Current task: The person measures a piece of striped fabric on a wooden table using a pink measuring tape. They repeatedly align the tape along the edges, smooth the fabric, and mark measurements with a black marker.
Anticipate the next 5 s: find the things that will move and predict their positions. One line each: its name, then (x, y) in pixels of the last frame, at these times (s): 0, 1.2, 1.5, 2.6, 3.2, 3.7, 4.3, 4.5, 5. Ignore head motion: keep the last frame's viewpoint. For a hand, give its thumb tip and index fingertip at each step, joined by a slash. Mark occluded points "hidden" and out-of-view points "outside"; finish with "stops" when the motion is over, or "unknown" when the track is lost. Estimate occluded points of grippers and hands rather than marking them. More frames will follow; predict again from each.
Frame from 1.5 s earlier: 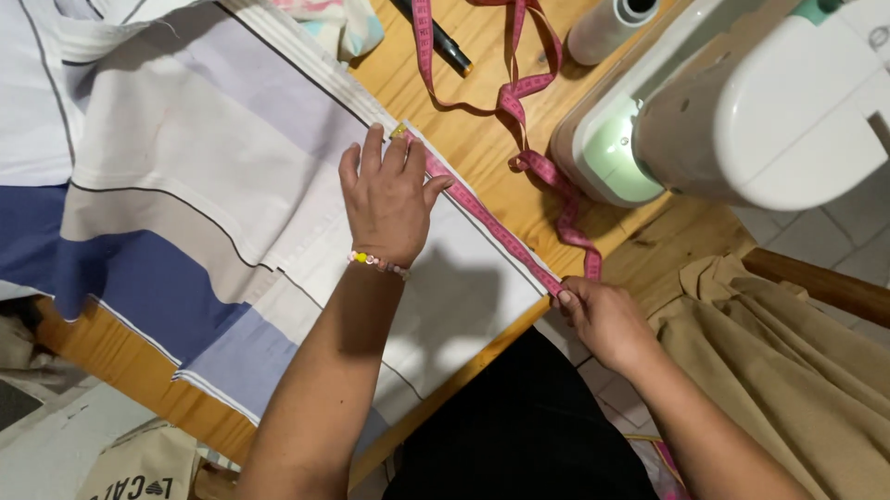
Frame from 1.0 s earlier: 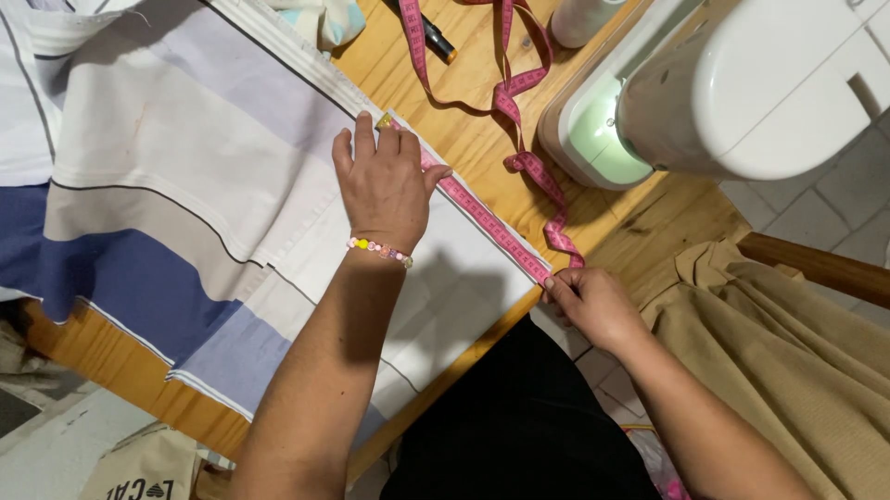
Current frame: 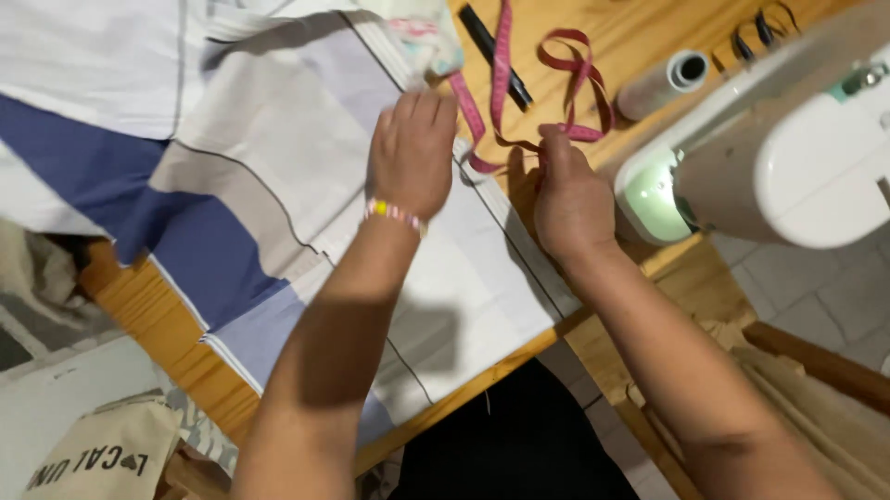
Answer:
pink measuring tape: (503, 132) (534, 102) (534, 102) (534, 102) (560, 79) (551, 91) (571, 80) stops
striped fabric: (299, 208) (359, 246) (359, 246) (348, 230) (345, 227) (319, 224) stops
left hand: (448, 127)/(450, 109) (255, 396)/(261, 397) (254, 375)/(262, 371) (241, 348)/(226, 350) (232, 349)/(217, 350) (432, 248)/(442, 218) (479, 231)/(472, 180) stops
right hand: (518, 154)/(541, 129) (510, 243)/(495, 236) (518, 233)/(506, 212) (495, 182)/(493, 159) (509, 119)/(521, 113) (479, 210)/(485, 197) (500, 228)/(506, 224) stops

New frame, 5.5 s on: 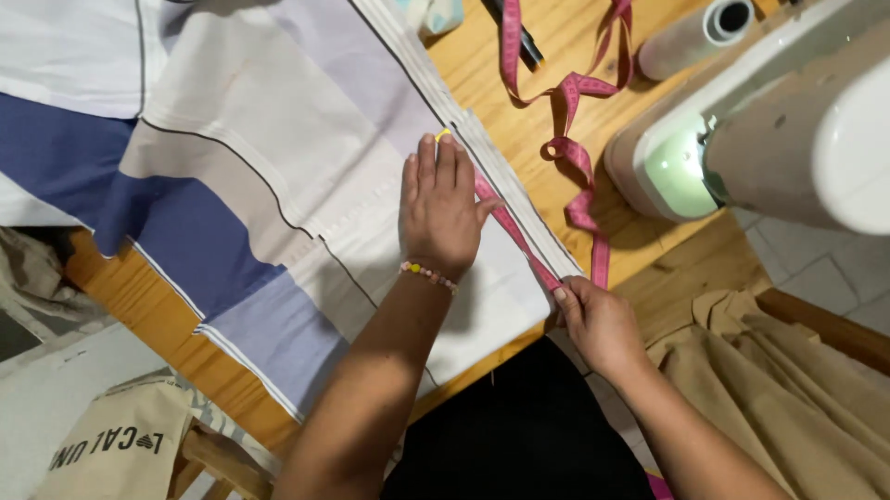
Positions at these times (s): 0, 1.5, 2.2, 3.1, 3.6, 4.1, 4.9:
pink measuring tape: (567, 150) (586, 207) (582, 204) (573, 144) (480, 198) (581, 146) (587, 148)
black marker: (520, 36) (520, 36) (520, 36) (520, 36) outside (641, 267) (627, 218)
left hand: (503, 204)/(462, 147) (535, 248)/(464, 151) (531, 253)/(506, 211) (564, 298)/(523, 235) (531, 271)/(523, 241) (565, 300)/(529, 239) (569, 307)/(530, 238)
right hand: (558, 289)/(557, 303) (568, 299)/(570, 327) (567, 301)/(567, 326) (591, 347)/(586, 336) (512, 31)/outside (585, 263)/(597, 248) (579, 231)/(585, 219)

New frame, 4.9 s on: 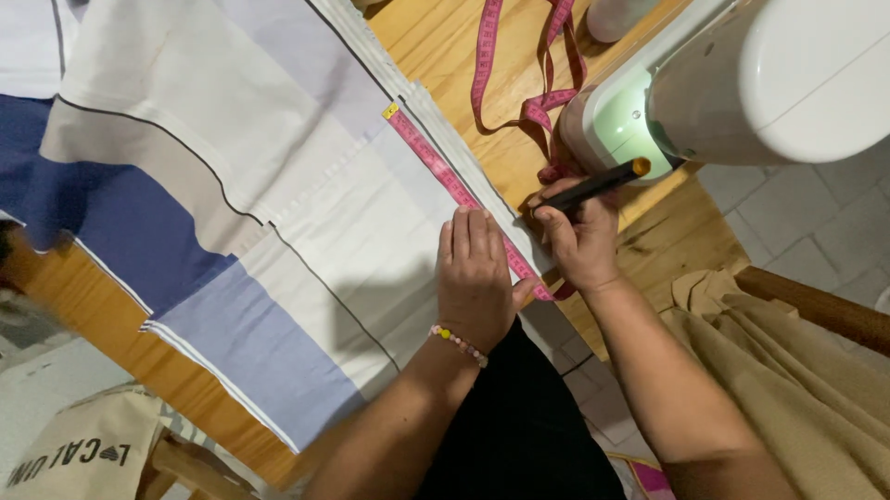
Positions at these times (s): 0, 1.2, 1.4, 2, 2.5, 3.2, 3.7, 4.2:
pink measuring tape: (535, 111) (454, 188) stops
black marker: (587, 189) (537, 116) (530, 117) (529, 111) (531, 113) (516, 86) (516, 76) (555, 30)
right hand: (537, 203)/(544, 191) (533, 145)/(515, 146) (520, 146)/(495, 136) (524, 143)/(501, 145) (519, 151)/(497, 143) (512, 112)/(494, 110) (510, 107)/(481, 118) (533, 48)/(506, 52)

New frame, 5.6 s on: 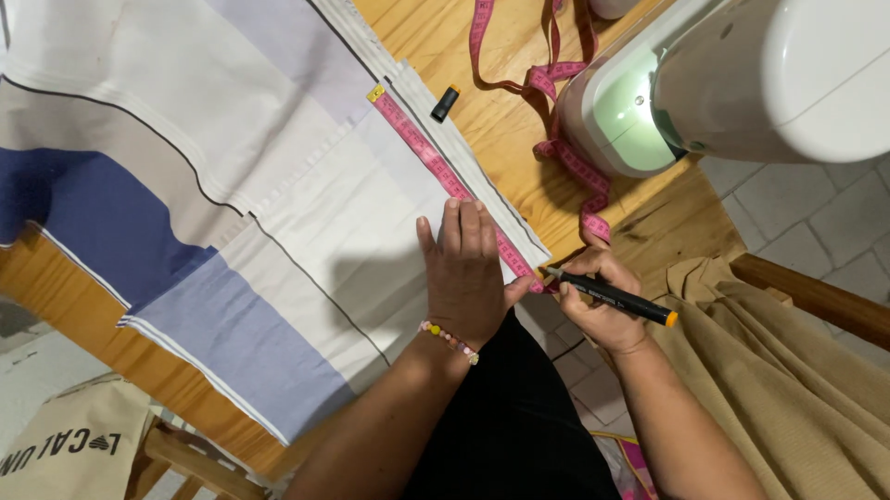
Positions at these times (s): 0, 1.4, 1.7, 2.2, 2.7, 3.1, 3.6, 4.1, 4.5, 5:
pink measuring tape: (545, 150) (549, 148) (548, 148) (548, 149) (549, 150) (562, 147) (447, 237) (397, 310) (381, 342) (365, 365)
black marker: (612, 296) (612, 286) (613, 286) (623, 287) (627, 292) (548, 332) (409, 386) (391, 437) (372, 450) (366, 468)
left hand: (527, 278)/(484, 199) (530, 281)/(482, 204) (528, 282)/(482, 202) (528, 277)/(484, 202) (528, 276)/(484, 201) (533, 282)/(484, 207) (335, 332)/(307, 312) (198, 302)/(190, 288) (180, 303)/(163, 296) (179, 309)/(145, 298)
right hand: (560, 280)/(567, 272) (559, 270)/(565, 256) (565, 268)/(571, 254) (571, 267)/(578, 254) (573, 265)/(584, 254) (533, 298)/(550, 285) (383, 364)/(374, 355) (371, 417)/(368, 407) (381, 429)/(351, 416) (363, 450)/(348, 446)

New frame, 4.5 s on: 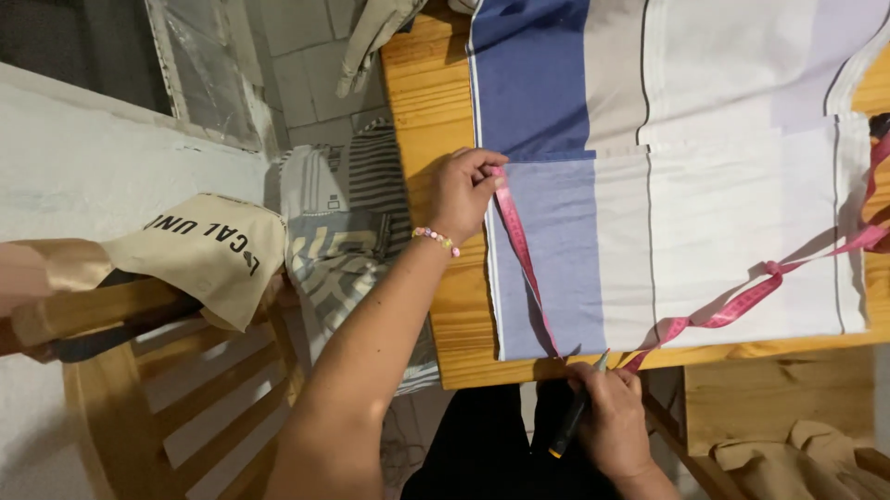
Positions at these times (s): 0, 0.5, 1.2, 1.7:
pink measuring tape: (730, 310) (706, 321) (699, 328) (694, 326)
black marker: (574, 412) (566, 425) (551, 421) (545, 422)
left hand: (501, 179)/(508, 163) (499, 183)/(497, 155) (491, 165)/(489, 157) (487, 162)/(482, 174)
right hand: (589, 398)/(571, 368) (562, 407)/(559, 394) (542, 397)/(539, 390) (536, 398)/(533, 392)

